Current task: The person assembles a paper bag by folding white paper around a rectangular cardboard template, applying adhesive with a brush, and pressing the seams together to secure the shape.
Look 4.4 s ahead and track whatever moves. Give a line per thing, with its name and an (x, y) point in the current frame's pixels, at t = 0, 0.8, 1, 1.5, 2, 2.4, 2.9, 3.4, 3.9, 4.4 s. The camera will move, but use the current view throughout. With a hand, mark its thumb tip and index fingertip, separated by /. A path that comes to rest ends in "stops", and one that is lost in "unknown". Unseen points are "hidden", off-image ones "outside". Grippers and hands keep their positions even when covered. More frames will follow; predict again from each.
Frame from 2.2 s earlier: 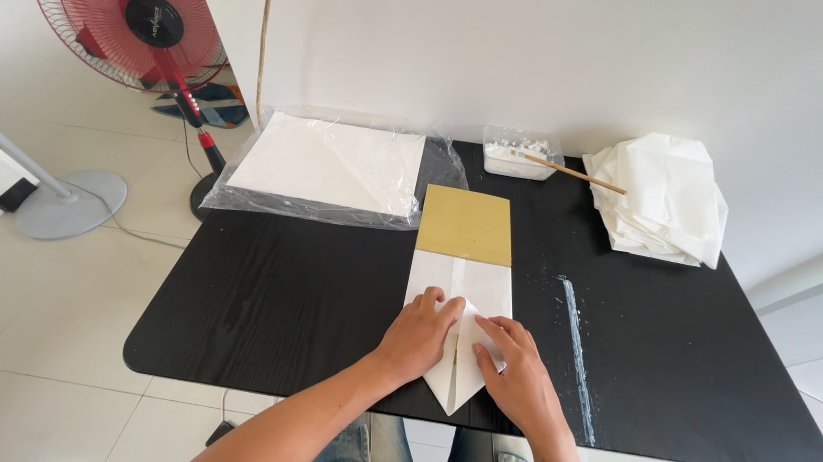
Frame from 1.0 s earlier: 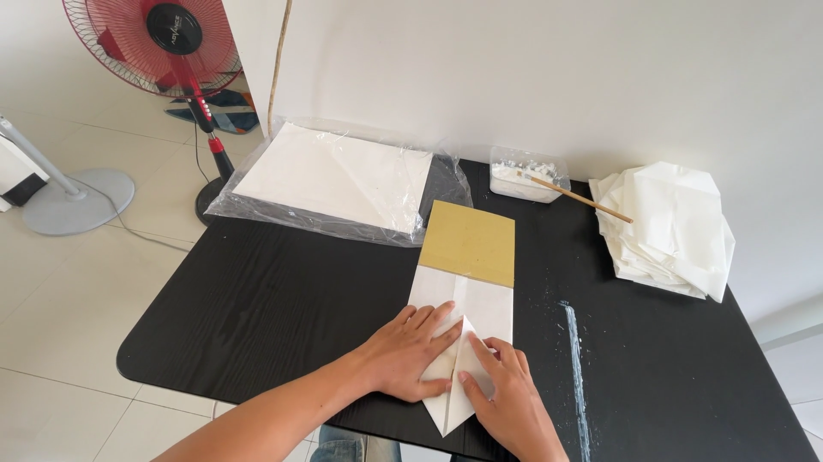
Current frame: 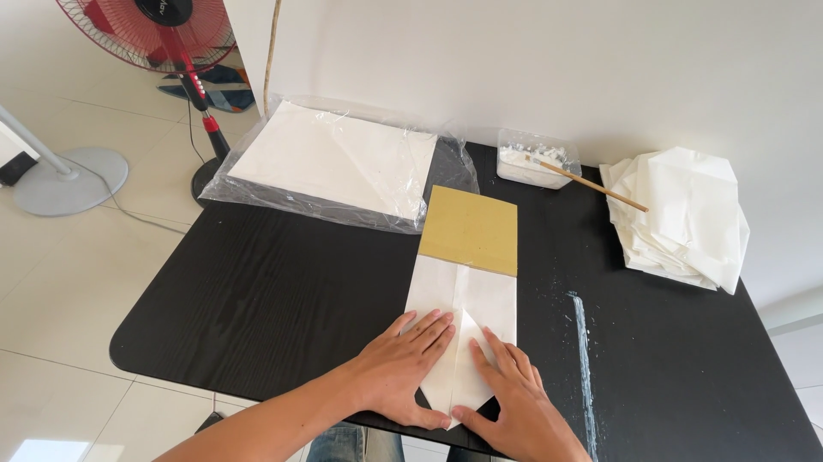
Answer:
white paper bag folded around cardboard template: (464, 299) (466, 298) (465, 298) (466, 300) (466, 298) (465, 296) (461, 301) (461, 307) (466, 317) (465, 317)
left hand: (452, 424)/(455, 328) (469, 373)/(479, 325) (470, 372)/(475, 321) (464, 357)/(464, 299) (461, 341)/(467, 306) (462, 340)/(445, 301) (439, 346)/(423, 334) (431, 336)/(432, 339) (422, 358)/(433, 355) (425, 347)/(431, 352)
right hand: (454, 404)/(471, 340) (430, 419)/(471, 335) (430, 416)/(470, 334) (431, 414)/(472, 335) (433, 413)/(472, 335) (531, 326)/(547, 299) (475, 347)/(486, 339) (479, 349)/(479, 354) (472, 381)/(469, 361) (484, 374)/(479, 374)

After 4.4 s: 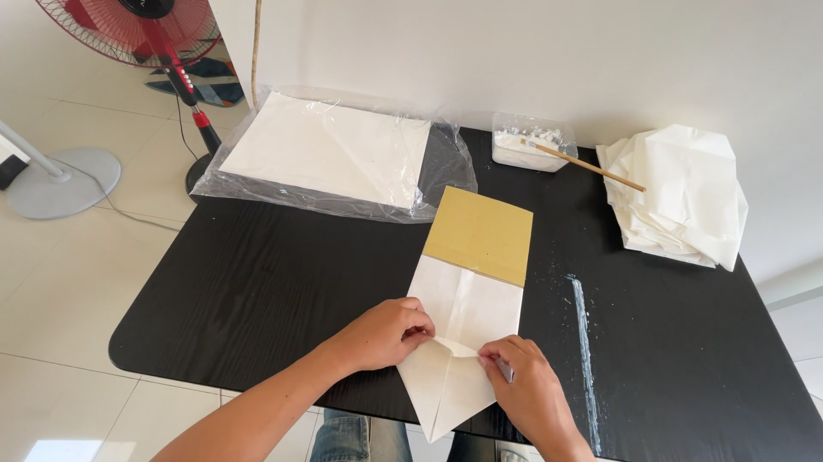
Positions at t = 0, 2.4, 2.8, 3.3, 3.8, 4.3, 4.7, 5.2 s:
white paper bag folded around cardboard template: (464, 305) (468, 303) (474, 296) (479, 282) (475, 288) stops
wooden glue brush: (585, 166) (585, 166) (585, 166) (599, 154) (642, 149) (614, 231) (611, 264) (610, 270)
left hand: (425, 337)/(432, 341) (452, 368)/(459, 338) (461, 349)/(469, 321) (460, 333)/(459, 327) (464, 330)/(455, 327) (458, 326)/(461, 319) (454, 319)/(464, 312) (470, 308)/(463, 316)
right hand: (485, 361)/(480, 361) outside/(681, 411) (646, 222)/(663, 217) (632, 172)/(624, 168) (711, 162)/(684, 166) (711, 218)/(686, 221) (696, 238)/(673, 247) (685, 250)/(667, 258)

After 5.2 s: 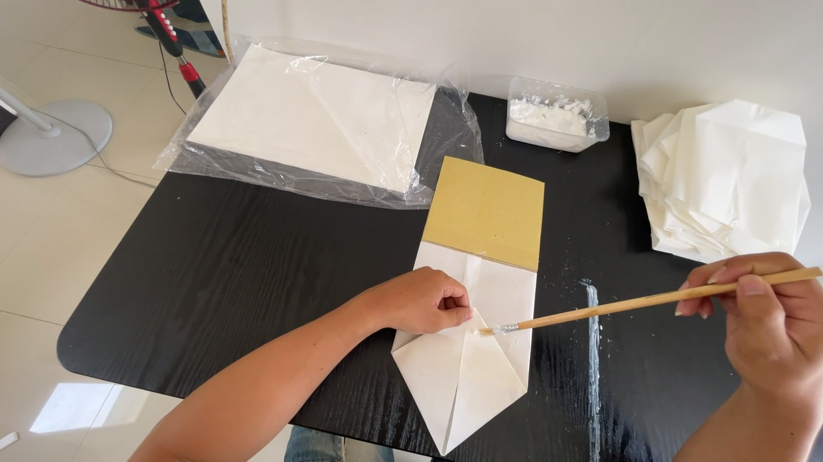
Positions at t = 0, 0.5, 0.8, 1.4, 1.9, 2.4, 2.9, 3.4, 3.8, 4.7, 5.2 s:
wooden glue brush: (649, 302) (631, 299) (642, 300) (635, 294) (643, 296) (646, 297) (641, 300) (643, 304) (630, 294) (617, 291) (615, 291)
left hand: (470, 317)/(462, 325) (470, 312)/(468, 321) (469, 312)/(466, 321) (468, 312)/(469, 320) (468, 311)/(467, 321) (468, 311)/(466, 321) (467, 312)/(468, 320) (465, 365)/(476, 288) (464, 362)/(477, 283) (465, 364)/(477, 276) (465, 364)/(477, 276)
right hand: (748, 276)/(720, 281) (732, 271)/(704, 277) (740, 272)/(713, 278) (737, 264)/(707, 273) (747, 267)/(717, 276) (750, 268)/(720, 277) (744, 271)/(712, 279) (754, 272)/(719, 282) (738, 267)/(706, 275) (722, 266)/(688, 272) (720, 266)/(687, 272)

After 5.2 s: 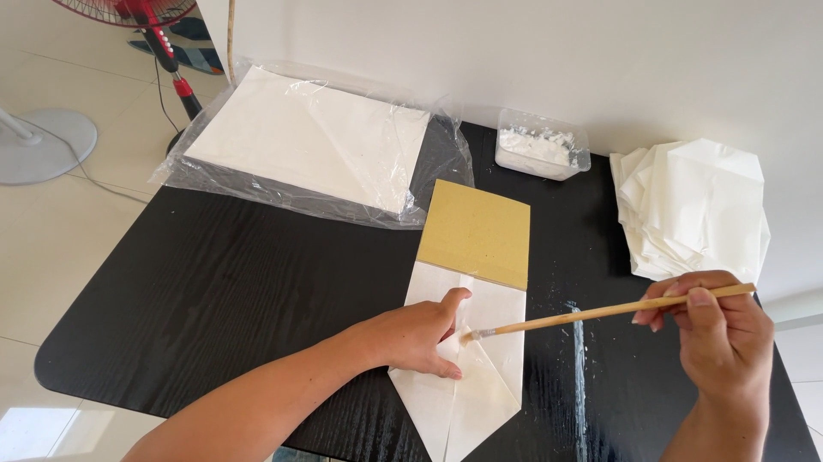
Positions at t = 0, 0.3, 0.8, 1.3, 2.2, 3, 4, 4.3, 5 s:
right hand: (698, 291)/(668, 296) (701, 296)/(669, 300) (705, 292)/(677, 299) (707, 290)/(677, 296) (712, 288)/(681, 296) (690, 291)/(656, 296) (700, 293)/(671, 298) (691, 292)/(663, 298) (677, 281)/(657, 295)

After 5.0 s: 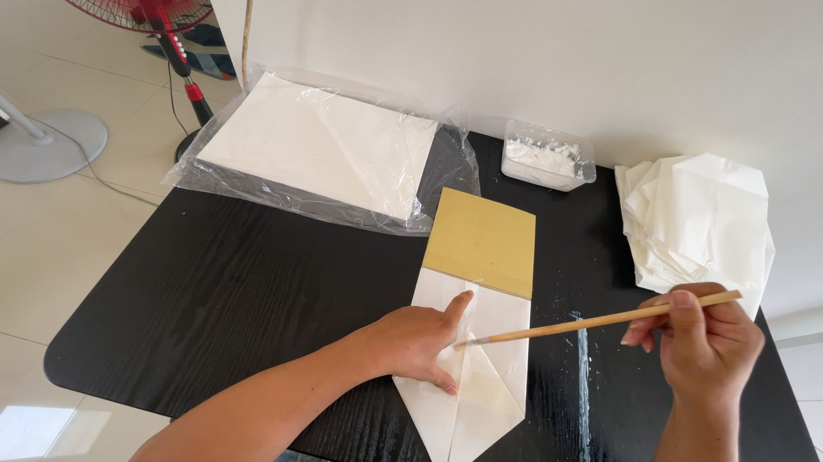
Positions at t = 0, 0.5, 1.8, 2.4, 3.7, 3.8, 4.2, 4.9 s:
wooden glue brush: (598, 320) (593, 322) (606, 323) (602, 325) (618, 334) (612, 337) (620, 325) (624, 335)
right hand: (681, 291)/(661, 305) (673, 289)/(652, 307) (687, 294)/(668, 313) (684, 295)/(657, 314) (709, 296)/(685, 317) (696, 295)/(673, 318) (708, 295)/(686, 314) (707, 296)/(686, 319)

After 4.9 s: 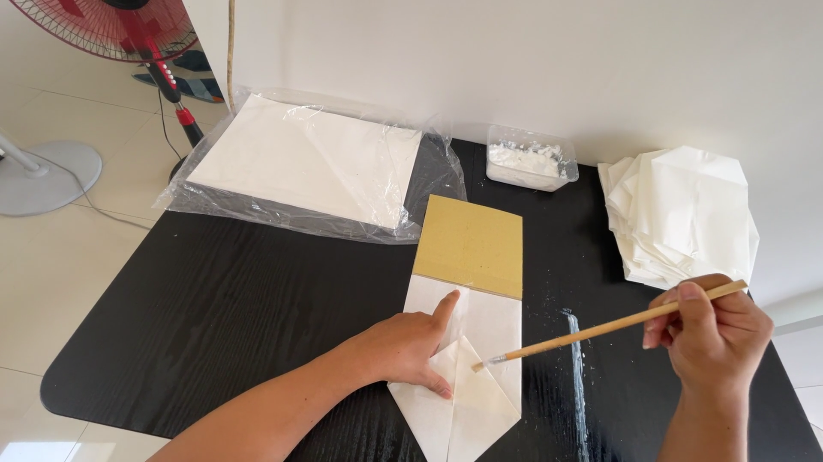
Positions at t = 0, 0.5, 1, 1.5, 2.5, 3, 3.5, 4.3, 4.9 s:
wooden glue brush: (610, 326) (622, 328) (621, 314) (621, 328) (603, 309) (610, 312) (609, 308) (589, 177) (607, 176)
left hand: (450, 404)/(460, 294) (451, 404)/(461, 295) (452, 404)/(461, 299) (451, 402)/(465, 323) (449, 404)/(455, 324) (450, 403)/(453, 326) (451, 403)/(454, 326) (448, 403)/(460, 350) (449, 403)/(456, 378)
right hand: (686, 282)/(668, 306) (701, 283)/(682, 307) (703, 280)/(681, 300) (693, 280)/(675, 307) (682, 274)/(662, 296) (692, 275)/(672, 296) (688, 275)/(670, 296) (640, 182)/(630, 187) (519, 399)/(526, 350)

